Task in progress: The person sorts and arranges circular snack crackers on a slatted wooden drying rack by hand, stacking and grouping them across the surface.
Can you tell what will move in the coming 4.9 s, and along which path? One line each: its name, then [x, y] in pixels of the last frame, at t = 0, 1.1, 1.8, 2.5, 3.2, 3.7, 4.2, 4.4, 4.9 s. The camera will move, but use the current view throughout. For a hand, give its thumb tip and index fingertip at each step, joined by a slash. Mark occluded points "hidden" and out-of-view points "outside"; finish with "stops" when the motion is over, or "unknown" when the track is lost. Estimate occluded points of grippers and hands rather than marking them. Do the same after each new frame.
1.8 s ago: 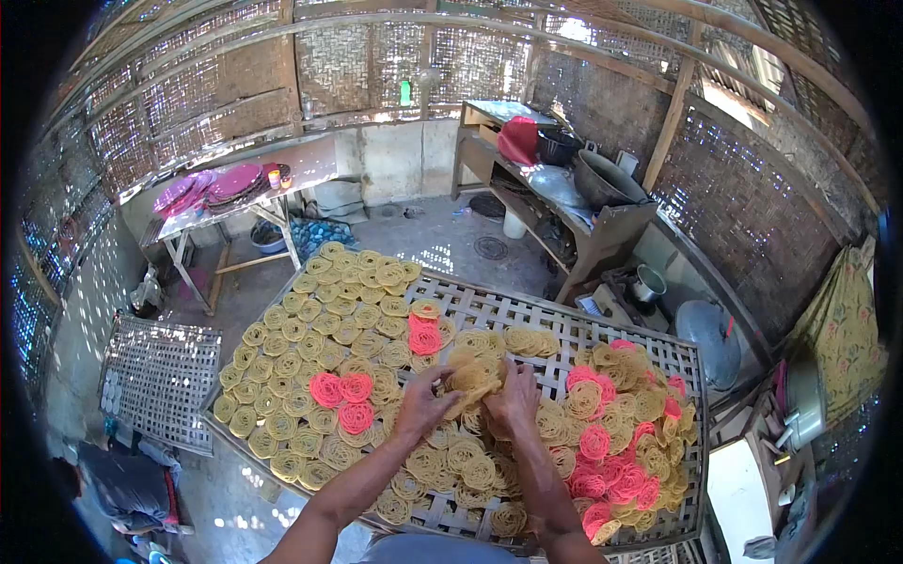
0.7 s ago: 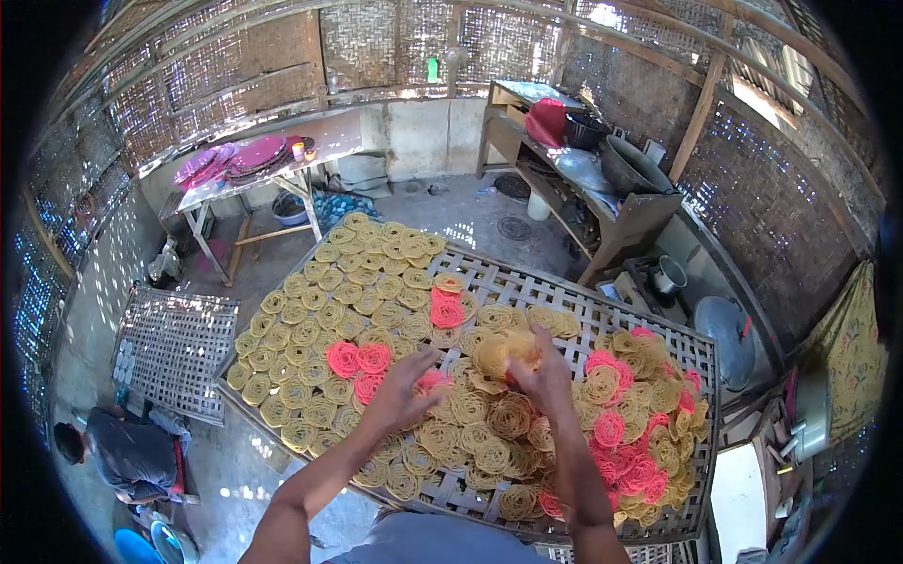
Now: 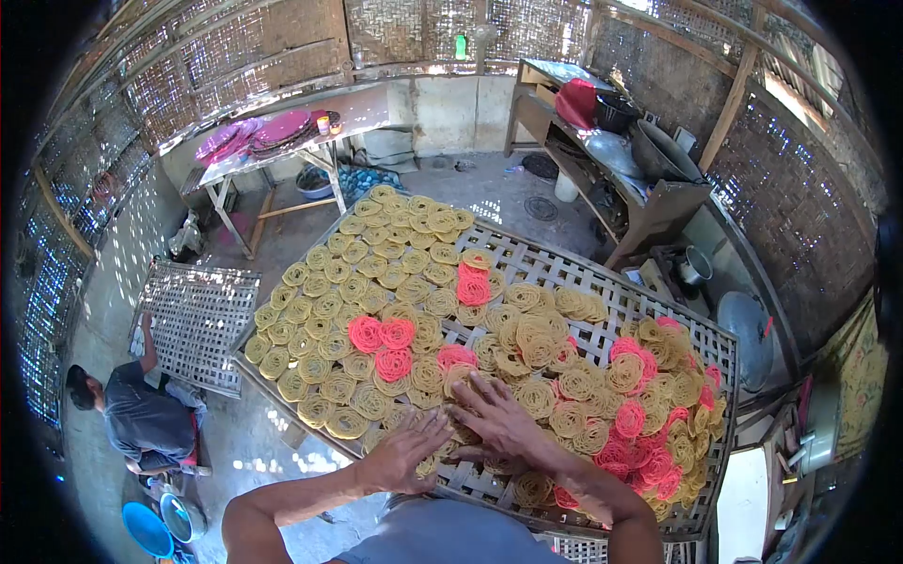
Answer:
bunch of yellow spiral crackers: [459, 420] [507, 367] [518, 368] [515, 368] [527, 373] [536, 369] hidden hidden hidden
stack of yellow spiral crackers: hidden hidden hidden hidden hidden [477, 390] [477, 384] [481, 384] [471, 317]
left hand: [438, 479]/[450, 429] [422, 446]/[422, 416] [498, 356]/[492, 346] [495, 367]/[490, 357] [510, 359]/[510, 359] [519, 374]/[515, 314] [465, 405]/[480, 360] [464, 406]/[480, 367] [460, 299]/[458, 270]
right hand: [458, 454]/[453, 405] [531, 345]/[524, 338] [543, 347]/[532, 342] [538, 347]/[539, 328] [586, 369]/[579, 359] [495, 427]/[537, 381] [485, 399]/[502, 350] [488, 395]/[486, 359] [527, 325]/[535, 304]

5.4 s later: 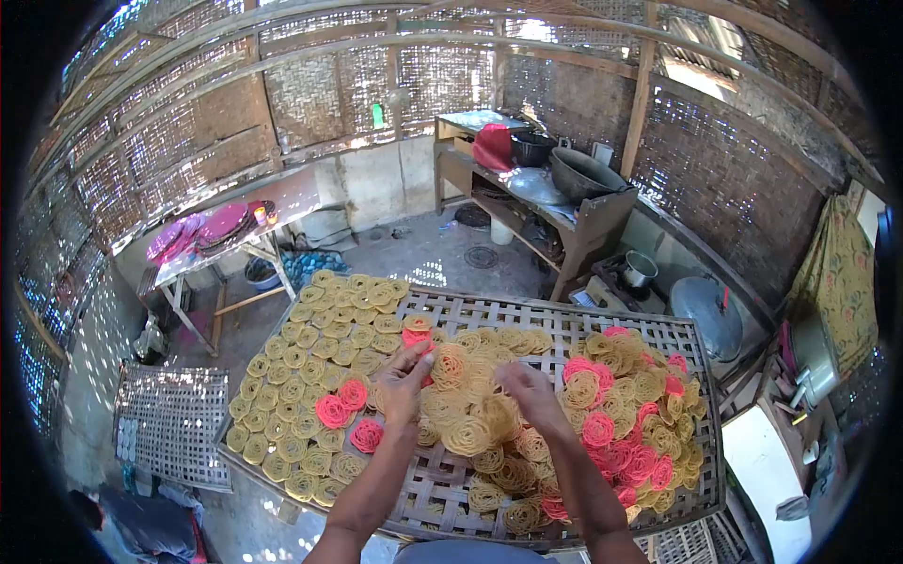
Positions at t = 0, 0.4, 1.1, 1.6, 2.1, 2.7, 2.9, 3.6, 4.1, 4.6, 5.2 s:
stack of yellow spiral crackers: [446, 367] [440, 349] [453, 346] [438, 336] [458, 332] [447, 334] [447, 336] [442, 331] [431, 328] [451, 333] [497, 357]
small stack of yellow spiral crackers: [494, 378] [483, 351] [493, 355] [513, 363] [518, 358] [512, 374] [512, 376] [507, 378] [506, 394] [534, 366] [538, 367]
left hand: [430, 357]/[427, 344] [454, 349]/[450, 336] [467, 350]/[465, 342] [448, 333]/[450, 328] [484, 350]/[477, 336] [477, 348]/[466, 336] [480, 351]/[468, 339] [472, 346]/[462, 337] [462, 340]/[452, 327] [483, 351]/[477, 337] [511, 367]/[510, 355]
right hand: [498, 375]/[494, 376] [483, 358]/[478, 348] [490, 356]/[484, 346] [502, 362]/[499, 356] [506, 357]/[513, 343] [497, 371]/[499, 361] [495, 374]/[498, 363] [491, 377]/[492, 365] [487, 399]/[490, 387] [511, 370]/[515, 357] [533, 362]/[530, 352]

